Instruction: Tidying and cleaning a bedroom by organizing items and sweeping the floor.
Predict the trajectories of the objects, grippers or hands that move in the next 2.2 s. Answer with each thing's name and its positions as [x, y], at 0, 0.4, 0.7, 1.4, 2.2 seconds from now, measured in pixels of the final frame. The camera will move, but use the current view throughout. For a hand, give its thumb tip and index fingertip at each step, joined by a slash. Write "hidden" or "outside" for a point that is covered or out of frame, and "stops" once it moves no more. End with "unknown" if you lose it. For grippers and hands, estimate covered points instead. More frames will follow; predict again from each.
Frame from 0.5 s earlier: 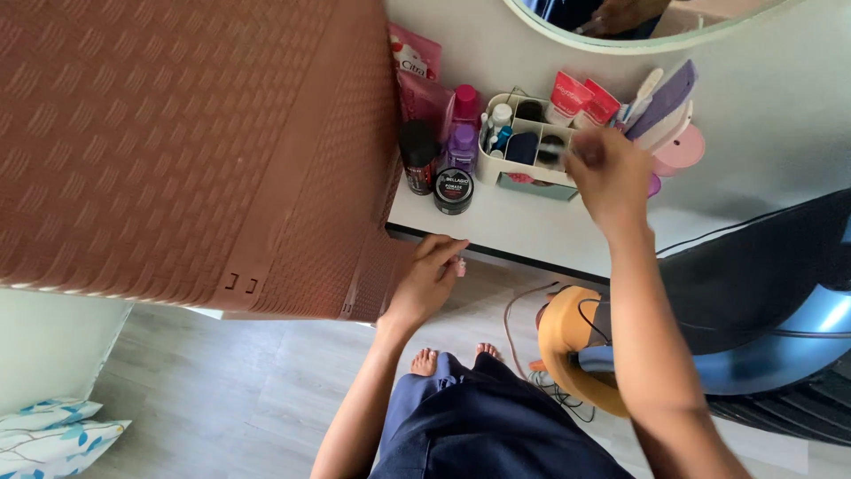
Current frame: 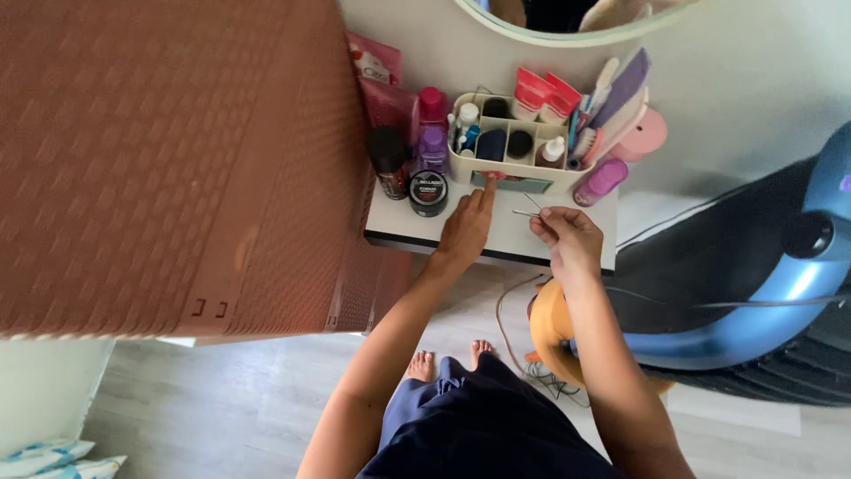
small metal nail clipper: [528, 209] [501, 216] [501, 218] [507, 183] hidden
left hand: [479, 218]/[490, 174] [473, 212]/[486, 174] [476, 216]/[495, 175] [482, 191]/[488, 176] [493, 174]/[495, 166]
right hand: [549, 210]/[551, 209] [506, 208]/[504, 176] [509, 221]/[505, 191] [522, 193]/[521, 182] [557, 254]/[552, 242]

